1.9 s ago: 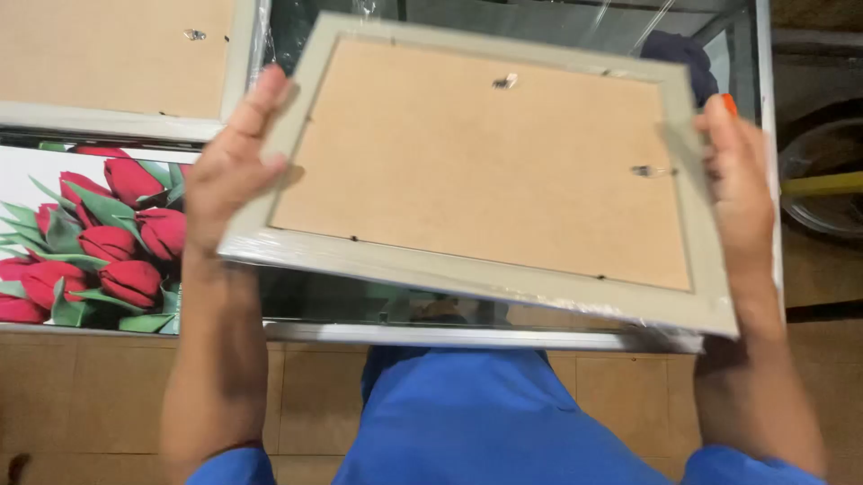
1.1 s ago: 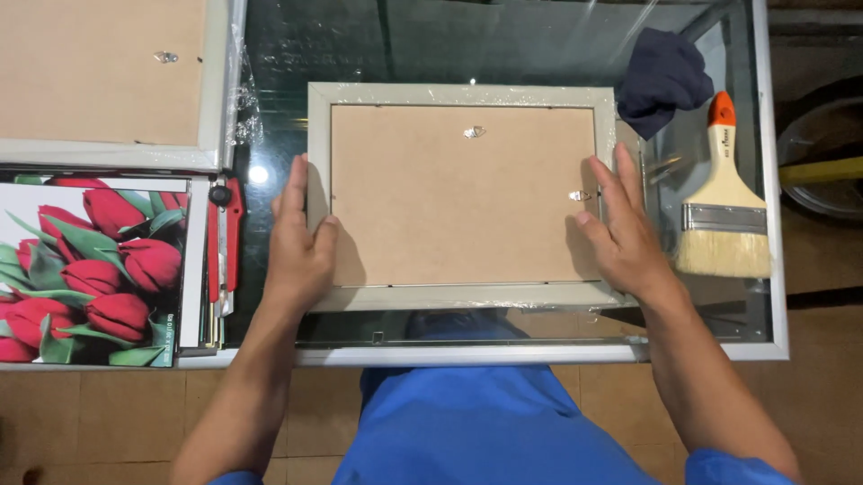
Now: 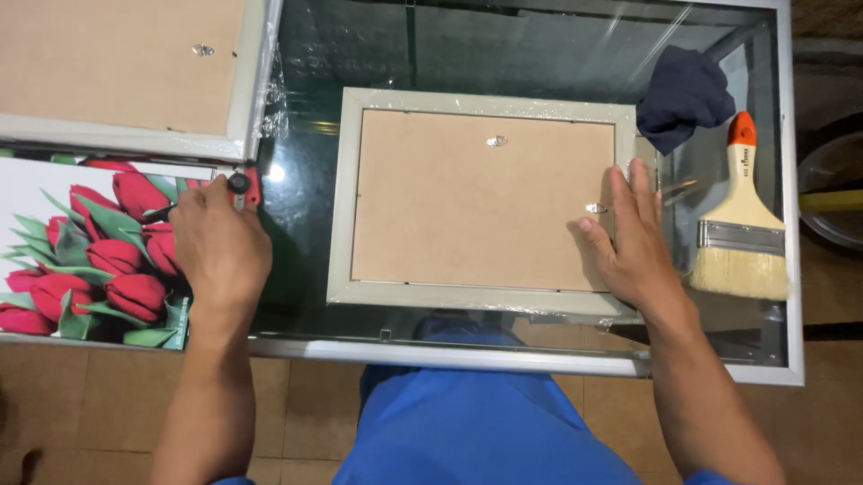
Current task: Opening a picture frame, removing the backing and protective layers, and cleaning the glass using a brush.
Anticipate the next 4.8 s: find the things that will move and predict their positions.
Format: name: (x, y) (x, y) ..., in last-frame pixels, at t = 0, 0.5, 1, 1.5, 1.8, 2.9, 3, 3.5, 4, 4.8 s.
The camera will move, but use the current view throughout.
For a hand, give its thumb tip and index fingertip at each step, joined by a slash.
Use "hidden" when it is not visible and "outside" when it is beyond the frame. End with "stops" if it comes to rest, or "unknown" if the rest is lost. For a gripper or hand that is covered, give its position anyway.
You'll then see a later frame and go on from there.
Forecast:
red utility knife: (245, 199) (260, 144) (608, 74) (635, 79) (613, 83) (323, 109) (322, 121) (316, 142) (311, 275) (588, 253)
left hand: (253, 210)/(225, 180) (259, 133)/(243, 124) (605, 66)/(618, 51) (627, 84)/(640, 67) (608, 92)/(619, 73) (345, 103)/(334, 86) (347, 111)/(353, 95) (340, 129)/(346, 118) (332, 283)/(346, 262) (600, 270)/(608, 259)
right hand: (577, 220)/(612, 167) (582, 220)/(612, 168) (589, 216)/(615, 167) (587, 213)/(613, 169) (589, 217)/(614, 172) (613, 219)/(606, 174) (613, 218)/(608, 174) (614, 218)/(607, 174) (611, 215)/(607, 172) (632, 197)/(612, 161)

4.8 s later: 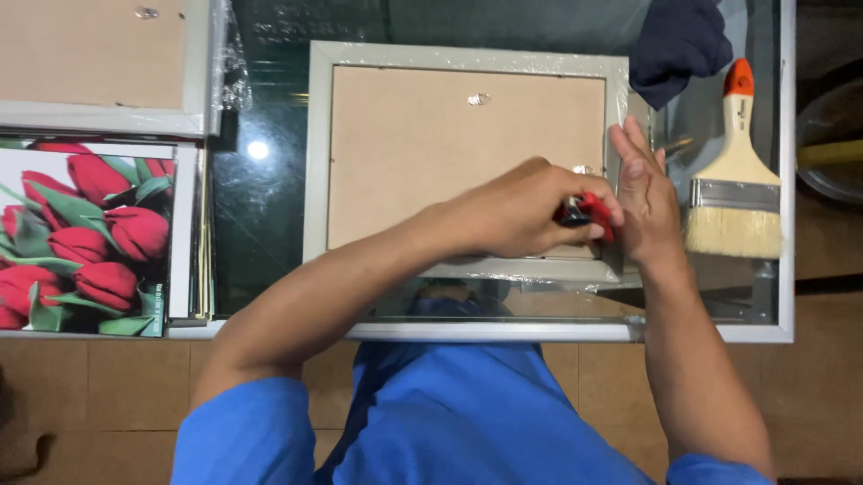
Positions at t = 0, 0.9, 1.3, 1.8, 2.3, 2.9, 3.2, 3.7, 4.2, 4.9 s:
red utility knife: (591, 214) (276, 210) (494, 110) (585, 55) (591, 240) (588, 254) (583, 199) (619, 63) (537, 60) (501, 66)
left hand: (603, 234)/(610, 222) (278, 226)/(301, 217) (509, 122)/(503, 106) (605, 68)/(595, 50) (607, 262)/(598, 236) (602, 269)/(595, 243) (594, 220)/(599, 197) (614, 95)/(635, 75) (532, 87)/(548, 70) (513, 87)/(529, 66)
right hand: (635, 159)/(613, 125) (625, 160)/(612, 132) (627, 160)/(613, 133) (635, 156)/(619, 127) (618, 162)/(615, 127) (608, 177)/(618, 129) (606, 179)/(617, 137) (616, 182)/(618, 142) stops

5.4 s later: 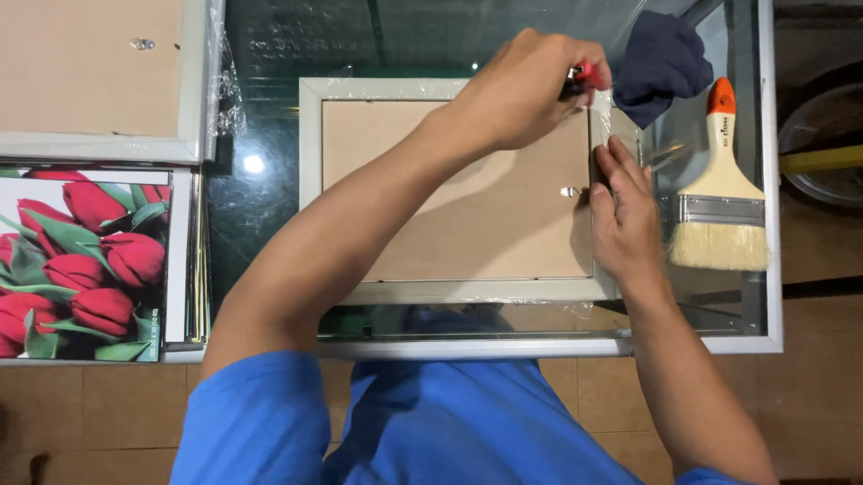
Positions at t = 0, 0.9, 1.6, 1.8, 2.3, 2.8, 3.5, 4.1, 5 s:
red utility knife: (584, 79) (287, 100) (395, 153) (526, 79) (574, 63) (580, 243) (275, 229) (234, 232) (234, 232)
left hand: (573, 100)/(595, 86) (300, 108)/(291, 101) (418, 172)/(404, 152) (551, 98)/(537, 84) (585, 84)/(576, 62) (579, 266)/(588, 250) (246, 256)/(278, 220) (249, 225)/(191, 174) (371, 106)/(364, 100)
right hand: (597, 190)/(598, 152) (599, 189)/(598, 150) (606, 175)/(597, 149) (614, 168)/(597, 142) (617, 169)/(600, 142) (623, 168)/(594, 135) (617, 171)/(593, 146) (598, 178)/(596, 150) (544, 104)/(550, 97)

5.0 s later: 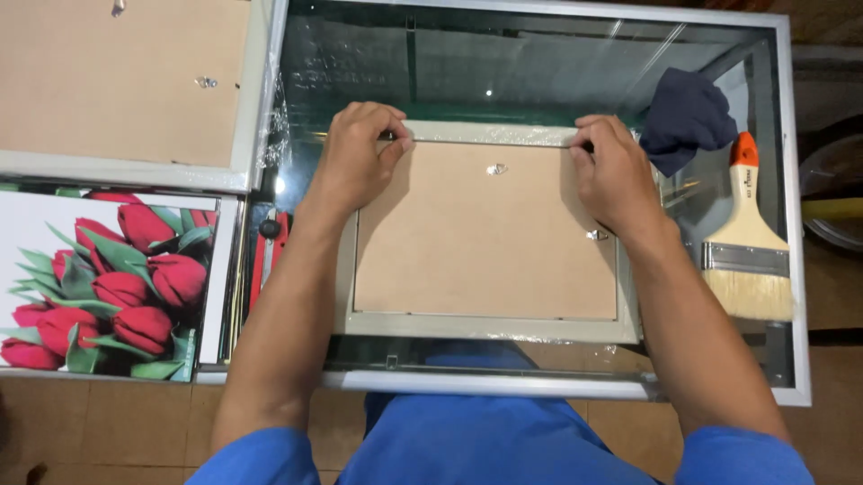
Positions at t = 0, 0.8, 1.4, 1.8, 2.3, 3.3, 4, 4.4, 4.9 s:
left hand: (407, 148)/(402, 143) (407, 147)/(402, 144) (369, 199)/(359, 197) (356, 221)/(347, 228) (351, 225)/(343, 232) (420, 314)/(406, 309) (356, 213)/(347, 218) (354, 188)/(349, 195) (402, 129)/(399, 125)
right hand: (572, 152)/(578, 147) (577, 149)/(582, 148) (603, 209)/(617, 207) (617, 225)/(621, 235) (633, 235)/(626, 233) (561, 316)/(559, 319) (622, 220)/(628, 228) (622, 186)/(631, 196) (579, 139)/(584, 136)

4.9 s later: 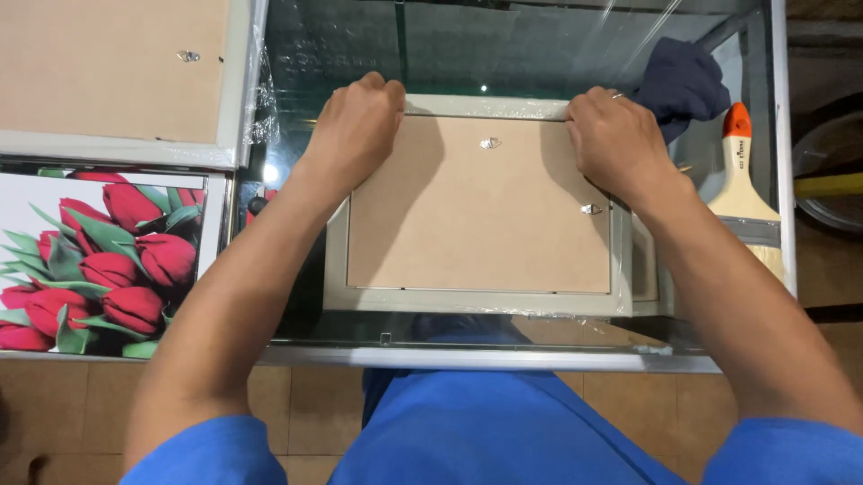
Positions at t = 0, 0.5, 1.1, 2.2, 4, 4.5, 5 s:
brown backing board: (480, 203) (480, 203) (480, 203) (476, 197) hidden (478, 23) (478, 23)
left hand: (393, 111)/(390, 107) (389, 99)/(399, 105) (391, 273)/(393, 277) (331, 83)/(334, 87) (336, 91)/(323, 71) (345, 95)/(338, 85) (367, 146)/(349, 143)
right hand: (573, 118)/(578, 115) (590, 113)/(582, 119) (568, 285)/(567, 295) (493, 132)/(496, 143) unknown

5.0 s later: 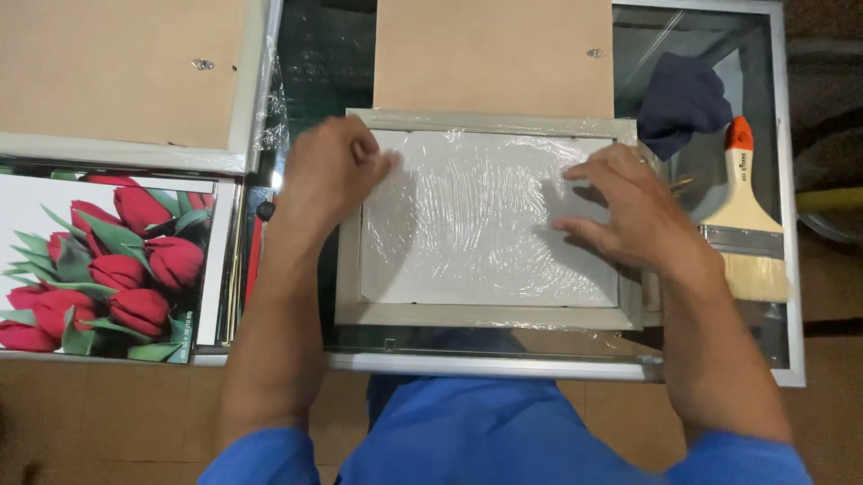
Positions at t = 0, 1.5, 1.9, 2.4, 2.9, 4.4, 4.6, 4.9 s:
clear plastic film sheet: (485, 218) (485, 218) (506, 57) stops
white-backed paper insert: (489, 218) (489, 218) (489, 218) (489, 218) (486, 227) hidden (612, 420) (574, 380)
left hand: (387, 166)/(370, 162) (443, 197)/(416, 123) (482, 105)/(451, 74) (439, 229)/(393, 126) (431, 234)/(396, 143) (405, 174)/(368, 110) (382, 129)/(362, 112) (385, 122)/(356, 98)
right hand: (561, 228)/(570, 176) (574, 192)/(577, 150) (546, 207)/(555, 160) (581, 198)/(586, 152) (548, 218)/(564, 147) unknown

